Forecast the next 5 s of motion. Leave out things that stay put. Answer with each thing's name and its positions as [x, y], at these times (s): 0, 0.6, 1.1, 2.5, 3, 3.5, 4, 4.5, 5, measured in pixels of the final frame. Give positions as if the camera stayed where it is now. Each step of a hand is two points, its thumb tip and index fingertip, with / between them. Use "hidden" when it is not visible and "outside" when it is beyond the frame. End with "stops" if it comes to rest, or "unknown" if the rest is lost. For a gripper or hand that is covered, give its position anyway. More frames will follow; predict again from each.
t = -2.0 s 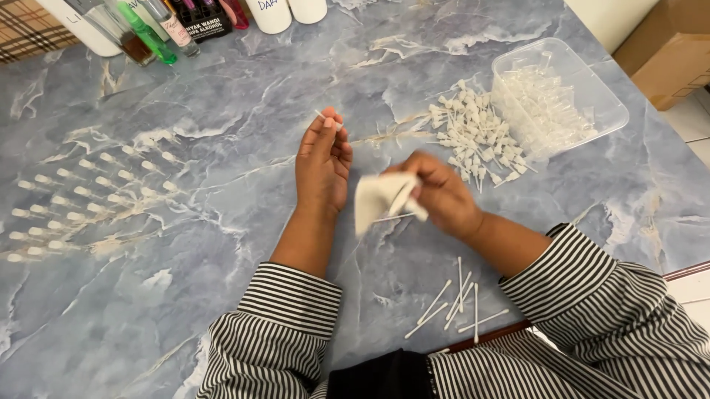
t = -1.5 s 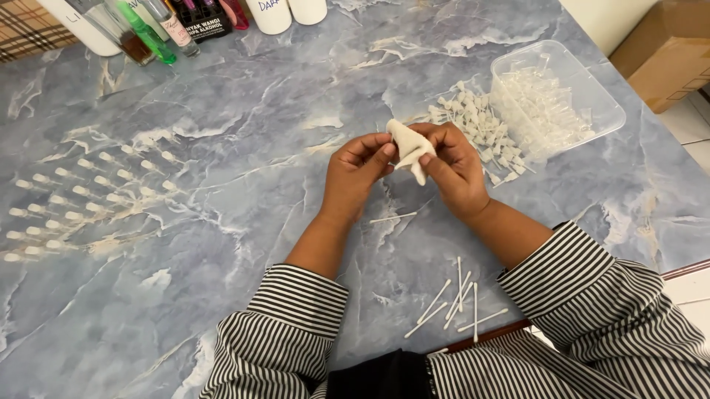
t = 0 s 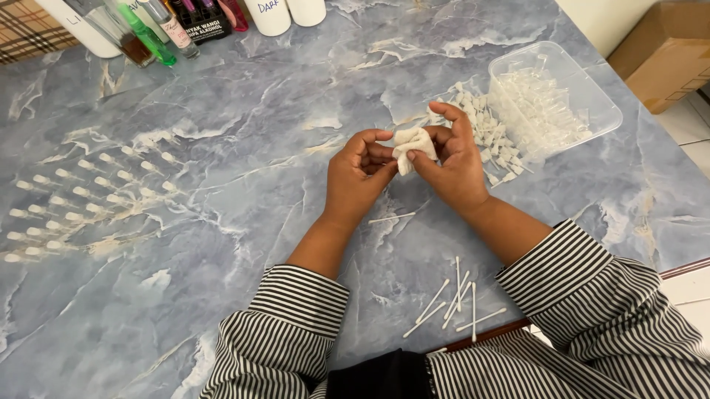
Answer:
white wiping cloth: [414, 147] [422, 139] [425, 138] [391, 212] stops
small clear vial with white cap: hidden [400, 155] [392, 148] [372, 142] [367, 135] [367, 133] hidden hidden hidden
left hand: [401, 163]/[390, 137] [405, 162]/[391, 138] [394, 153]/[385, 135] [366, 140]/[363, 118] [370, 141]/[367, 115] [368, 140]/[370, 119] [371, 144]/[381, 131] [371, 151]/[385, 145] [368, 146]/[379, 120]
right hand: [410, 156]/[434, 106] [419, 147]/[444, 99] [426, 143]/[450, 99] [384, 145]/[375, 118] [378, 135]/[369, 118] [376, 156]/[365, 121] [377, 156]/[368, 112] [378, 153]/[371, 106] [379, 147]/[379, 96]

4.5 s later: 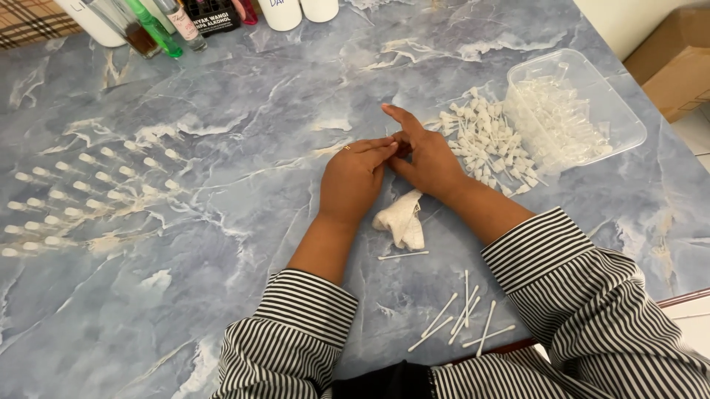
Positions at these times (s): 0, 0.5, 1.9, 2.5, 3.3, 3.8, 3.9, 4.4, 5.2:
left hand: [382, 154]/[397, 149] [380, 150]/[394, 124] [376, 138]/[369, 122] [376, 140]/[368, 124] [373, 138]/[364, 123] [374, 140]/[367, 123] [376, 140]/[370, 124] [384, 143]/[380, 131] [388, 146]/[383, 127]
right hand: [389, 156]/[385, 108] [391, 151]/[394, 98] [398, 127]/[394, 112] [400, 126]/[400, 115] [401, 128]/[398, 114] [402, 125]/[404, 108] [402, 125]/[405, 109] [401, 128]/[402, 114] [392, 141]/[395, 112]

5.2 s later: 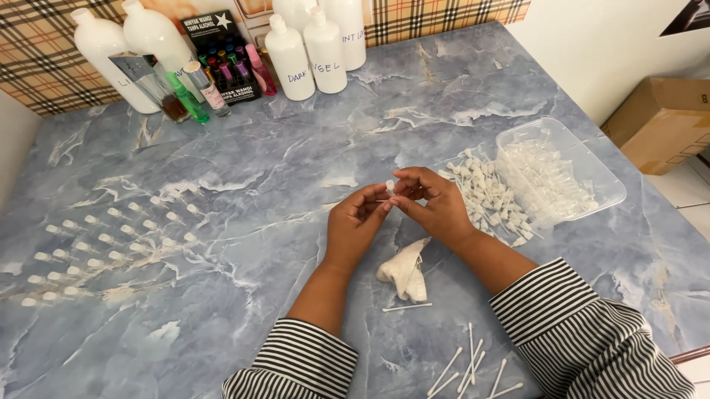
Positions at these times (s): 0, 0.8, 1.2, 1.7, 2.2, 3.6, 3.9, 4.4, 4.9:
small clear vial with white cap: [390, 188] [393, 189] [393, 191] [394, 193] [338, 191] [95, 298] stops
thin white stick: hidden [378, 200] [380, 200] [350, 208] [313, 217] hidden hidden hidden [163, 328]
left hand: [390, 204]/[385, 186] [387, 204]/[386, 190] [386, 205]/[386, 191] [386, 204]/[387, 190] [332, 208]/[331, 192] [113, 319]/[89, 299] [114, 320]/[88, 300] [113, 318]/[86, 304] [99, 323]/[95, 320]
right hand: [393, 199]/[396, 174] [392, 200]/[392, 183] [392, 201]/[393, 185] [391, 200]/[391, 185] [346, 200]/[342, 187] [112, 289]/[102, 279] [115, 291]/[102, 276] [118, 296]/[112, 278] [163, 347]/[144, 336]

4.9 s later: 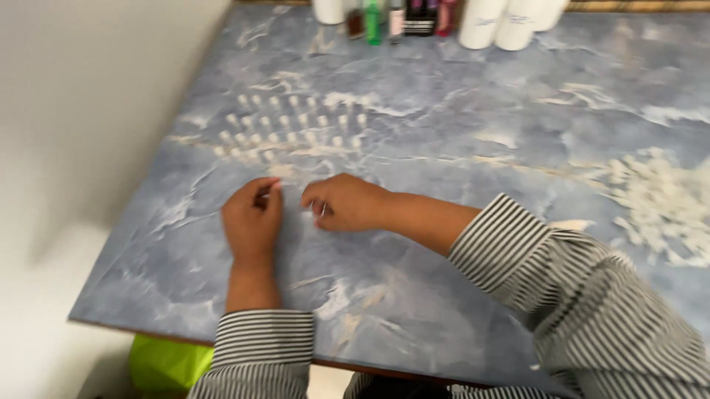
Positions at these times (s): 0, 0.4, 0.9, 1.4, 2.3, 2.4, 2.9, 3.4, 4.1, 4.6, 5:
small clear vial: hidden hidden hidden hidden hidden hidden hidden hidden outside outside [584, 159]
thin white stick: [323, 208] [515, 185] hidden hidden hidden [559, 213] hidden hidden hidden hidden hidden
left hand: [278, 185]/[276, 181] [425, 179]/[428, 157] [572, 193]/[579, 180] [576, 194]/[582, 181] [578, 178]/[588, 170] [589, 173]/[599, 163] outside outside outside outside [582, 172]/[583, 139]
right hand: [320, 223]/[307, 209] [492, 194]/[487, 182] [524, 210]/[521, 200] [533, 211]/[530, 205] [523, 227]/[526, 201] [535, 220]/[537, 196] outside outside outside outside [593, 162]/[590, 143]

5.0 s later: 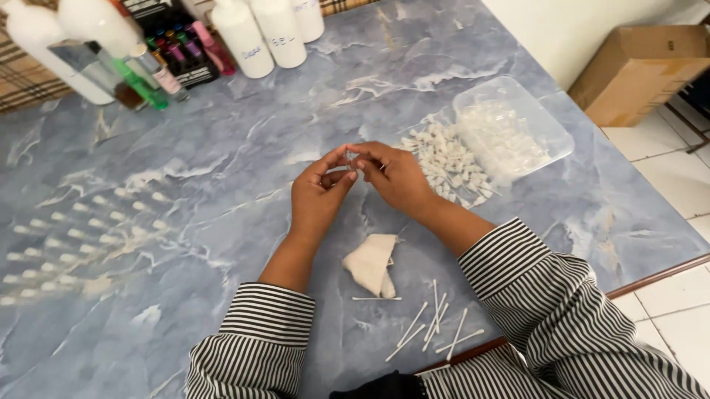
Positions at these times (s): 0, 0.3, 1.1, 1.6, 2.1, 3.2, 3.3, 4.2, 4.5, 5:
small clear vial: [352, 162] [336, 176] [336, 177] [325, 171] [327, 173] [325, 172] [325, 172] [331, 175] [341, 179] [339, 178]
left hand: [355, 174]/[343, 146] [338, 189]/[327, 160] [330, 183]/[327, 160] [329, 181]/[318, 161] [331, 182]/[323, 162] [332, 182]/[323, 164] [331, 181]/[322, 167] [331, 182]/[322, 169] [342, 187]/[336, 174] [336, 185]/[331, 171]
right hand: [360, 162]/[349, 147] [348, 186]/[335, 162] [348, 192]/[335, 165] [348, 198]/[333, 160] [347, 202]/[330, 166] [346, 201]/[331, 166] [346, 202]/[331, 166] [343, 195]/[333, 164] [346, 183]/[342, 168] [349, 179]/[345, 169]

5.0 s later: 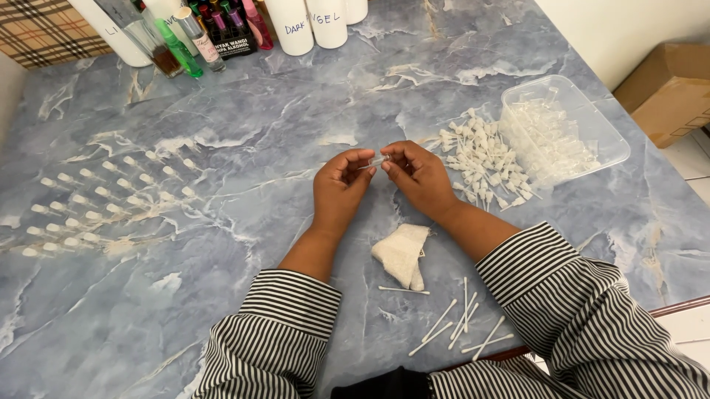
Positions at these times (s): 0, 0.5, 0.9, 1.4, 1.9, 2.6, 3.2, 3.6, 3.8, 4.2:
right hand: [387, 164]/[384, 153] [383, 164]/[380, 157] [383, 164]/[380, 156] [383, 164]/[381, 151] [386, 161]/[380, 151] [381, 166]/[378, 157] [387, 166]/[385, 151] [385, 163]/[389, 151] [383, 164]/[387, 153] [413, 137]/[412, 129]

